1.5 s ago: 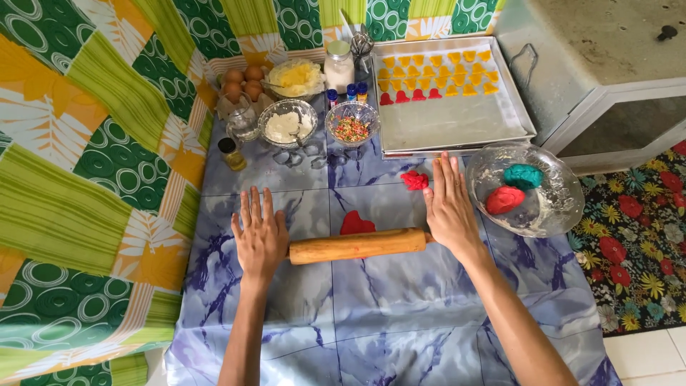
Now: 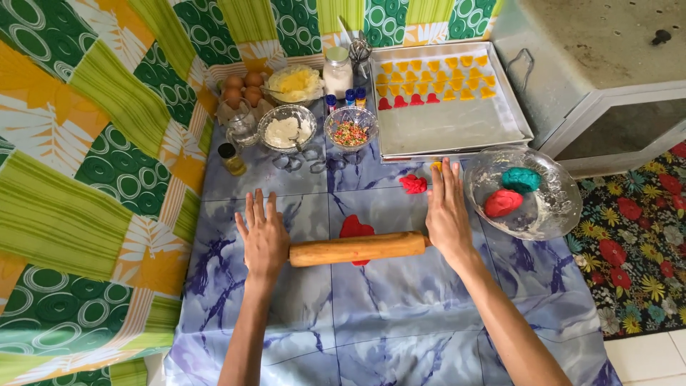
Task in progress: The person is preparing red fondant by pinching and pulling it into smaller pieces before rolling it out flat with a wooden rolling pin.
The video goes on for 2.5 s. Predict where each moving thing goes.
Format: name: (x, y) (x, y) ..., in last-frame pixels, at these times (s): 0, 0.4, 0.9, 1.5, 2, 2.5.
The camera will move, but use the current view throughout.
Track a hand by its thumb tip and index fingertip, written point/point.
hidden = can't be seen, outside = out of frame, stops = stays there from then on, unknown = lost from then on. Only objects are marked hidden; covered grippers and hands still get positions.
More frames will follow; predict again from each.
wooden rolling pin: (357, 249) (356, 236) (355, 228) (355, 218) (355, 228) (358, 245)
left hand: (277, 216)/(272, 195) (276, 199)/(271, 180) (274, 188)/(269, 170) (279, 179)/(268, 161) (277, 196)/(261, 173) (275, 222)/(261, 194)
right hand: (430, 193)/(434, 169) (426, 182)/(431, 160) (420, 171)/(424, 150) (415, 159)/(425, 138) (410, 171)/(422, 146) (416, 191)/(428, 161)

